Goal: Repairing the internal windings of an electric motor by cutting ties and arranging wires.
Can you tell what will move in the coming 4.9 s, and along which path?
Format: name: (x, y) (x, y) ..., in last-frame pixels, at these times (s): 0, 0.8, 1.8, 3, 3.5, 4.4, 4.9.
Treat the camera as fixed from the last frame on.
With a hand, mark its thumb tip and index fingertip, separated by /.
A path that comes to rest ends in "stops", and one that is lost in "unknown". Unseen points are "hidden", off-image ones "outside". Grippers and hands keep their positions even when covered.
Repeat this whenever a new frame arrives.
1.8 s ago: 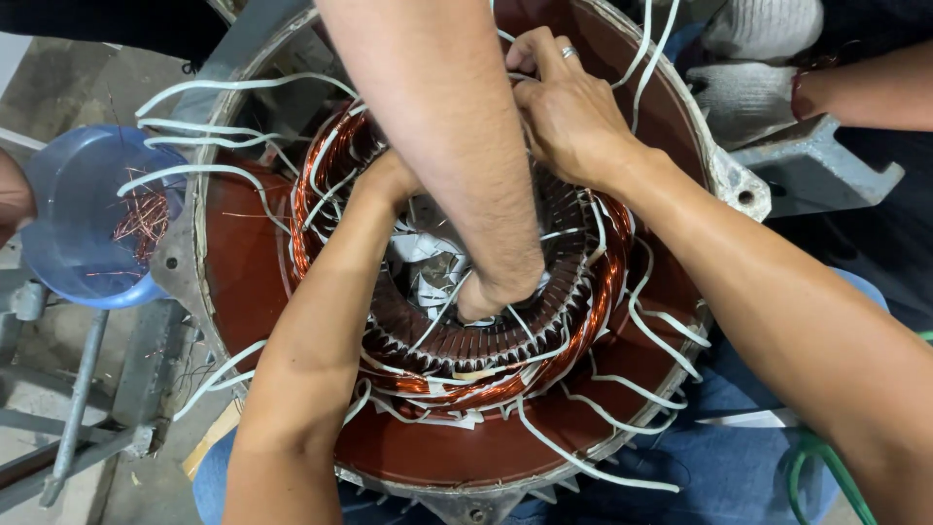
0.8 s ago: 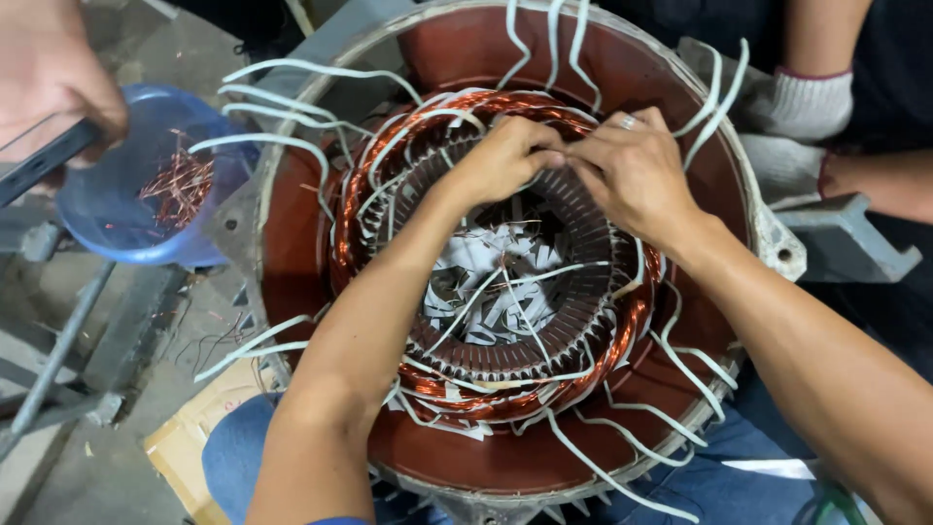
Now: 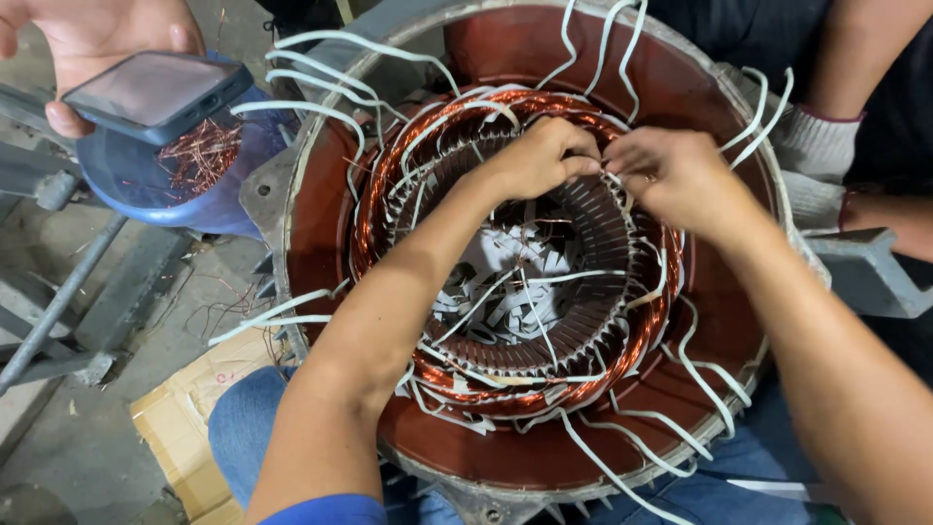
black and yellow pliers: hidden hidden hidden outside outside (633, 254) (616, 242)
right hand: (622, 183)/(607, 161) (600, 193)/(599, 176) (631, 192)/(611, 147) outside outside (614, 284)/(607, 300) (618, 300)/(642, 278)

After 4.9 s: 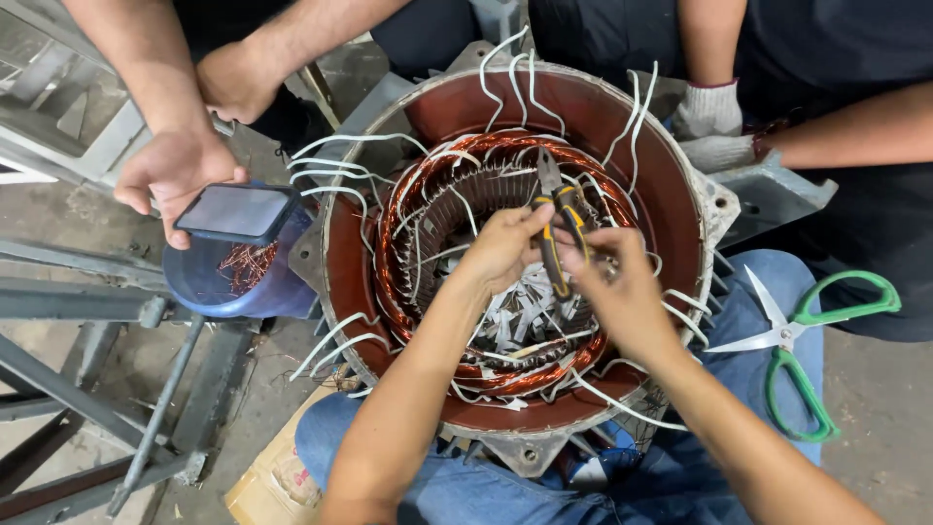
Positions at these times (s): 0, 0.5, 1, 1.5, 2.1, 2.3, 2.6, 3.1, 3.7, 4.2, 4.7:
black and yellow pliers: (558, 213) (565, 250) (545, 213) (554, 210) (552, 238) (570, 245) (615, 215) (600, 193) (597, 194) (573, 225) (600, 189)
white-sleeved copper lead wire: hidden (550, 168) (560, 172) (559, 177) (555, 172) (555, 176) (557, 180) (554, 182) (549, 185) (550, 181) (545, 187)
left hand: (557, 207)/(568, 219) (533, 160)/(537, 156) (542, 167)/(546, 163) (536, 172)/(546, 175) (536, 173)/(546, 170) (538, 176)/(546, 173) (543, 180)/(541, 188) (543, 185)/(545, 184) (543, 185)/(538, 192) (533, 175)/(536, 188) (538, 190)/(536, 195)
right hand: (567, 252)/(588, 235) (554, 256)/(547, 254) (539, 225)/(535, 207) (543, 219)/(548, 215) (541, 216)/(545, 234) (543, 244)/(555, 258) (587, 218)/(600, 246) (574, 195)/(592, 220) (570, 198)/(595, 222) (563, 236)/(564, 232) (580, 191)/(606, 223)

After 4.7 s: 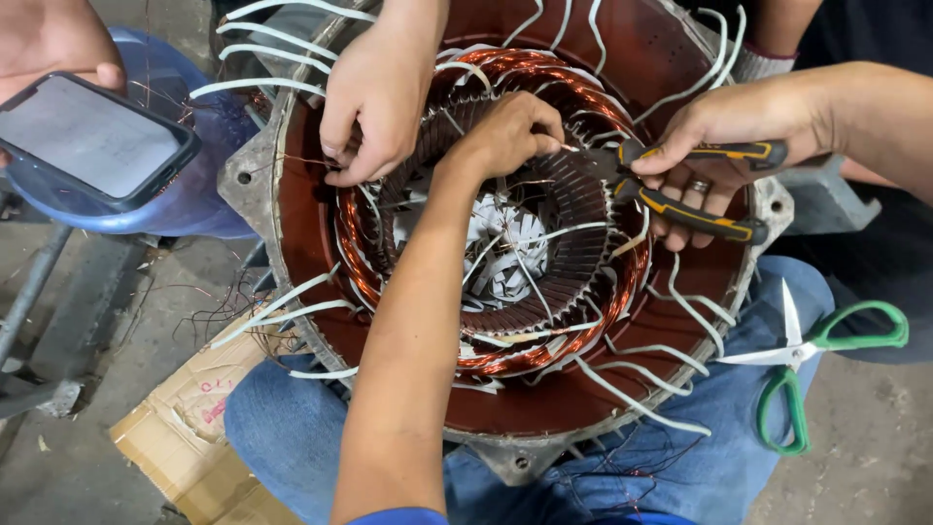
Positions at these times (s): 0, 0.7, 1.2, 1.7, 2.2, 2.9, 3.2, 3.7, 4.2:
black and yellow pliers: (659, 175) (656, 152) (645, 163) (651, 194) (652, 168) (653, 169) (655, 173) (645, 195) (666, 198)
right hand: (634, 172)/(654, 218) (634, 143)/(661, 196) (630, 162)/(644, 196) (640, 202)/(615, 210) (647, 161)/(647, 194) (651, 169)/(662, 188) (653, 173)/(664, 191) (636, 213)/(632, 215) (662, 211)/(647, 216)

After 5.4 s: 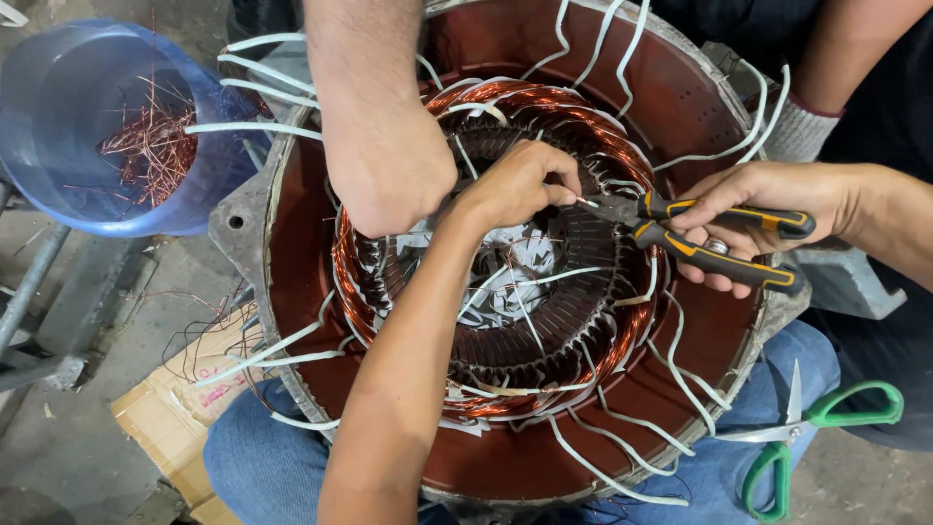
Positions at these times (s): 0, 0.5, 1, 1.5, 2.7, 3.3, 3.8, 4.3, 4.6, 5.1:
black and yellow pliers: (678, 226) (685, 255) (748, 405) outside (684, 229) (663, 254) (688, 233) (682, 236) (671, 247) hidden
white-sleeved copper lead wire: (588, 201) (596, 191) (607, 196) (604, 193) (590, 202) (594, 190) (594, 192) (594, 193) (598, 190) (618, 187)
left hand: (575, 199)/(576, 201) (586, 197)/(592, 188) (594, 197)/(596, 197) (582, 185)/(586, 186) (580, 199)/(583, 198) (590, 186)/(592, 188) (587, 191)/(585, 195) (590, 191)/(596, 189) (589, 187)/(591, 191) (605, 182)/(607, 189)
right hand: (673, 225)/(696, 251) (689, 272)/(668, 275) unknown

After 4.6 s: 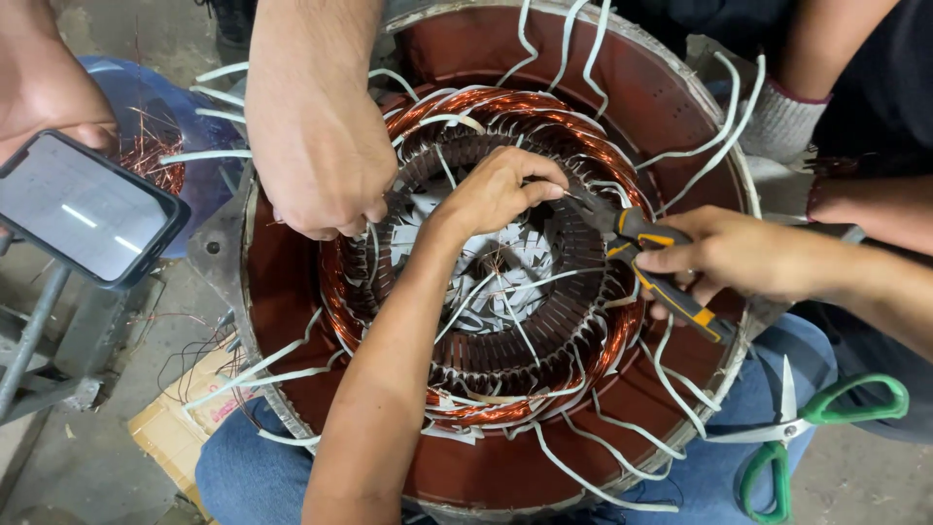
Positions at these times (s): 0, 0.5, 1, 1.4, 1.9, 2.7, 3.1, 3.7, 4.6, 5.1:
white-sleeved copper lead wire: (573, 195) (594, 191) (577, 188) (567, 173) (566, 168) (565, 184) (572, 172) (576, 178) (583, 166) (581, 167)
left hand: (564, 192)/(567, 197) (580, 187)/(583, 193) (545, 188)/(558, 186) (559, 171)/(566, 174) (558, 175)/(558, 176) (556, 175)/(560, 169) (565, 151)/(566, 148) (567, 179)/(571, 171) (574, 168)/(571, 174) (568, 166)/(571, 172)

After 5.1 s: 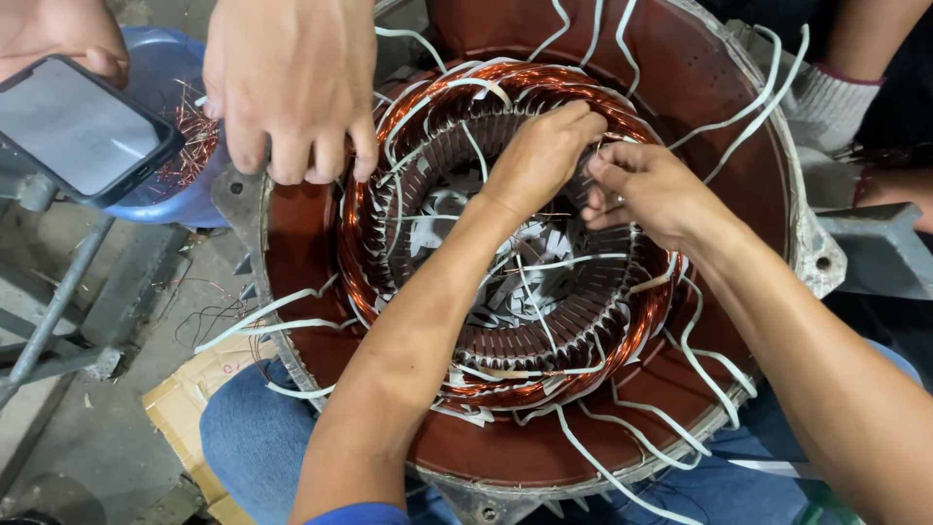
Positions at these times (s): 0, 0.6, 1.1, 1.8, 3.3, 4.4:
white-sleeved copper lead wire: (608, 140) (611, 145) (615, 158) (610, 154) (619, 146) (605, 152)
left hand: (595, 139)/(597, 147) (588, 148)/(597, 151) (573, 167)/(603, 142) (587, 147)/(590, 167) (595, 139)/(606, 141) (593, 148)/(607, 160)
right hand: (592, 163)/(587, 174) (650, 114)/(624, 130) (605, 139)/(613, 162) (614, 199)/(599, 167) (621, 127)/(617, 138) (613, 153)/(618, 166)

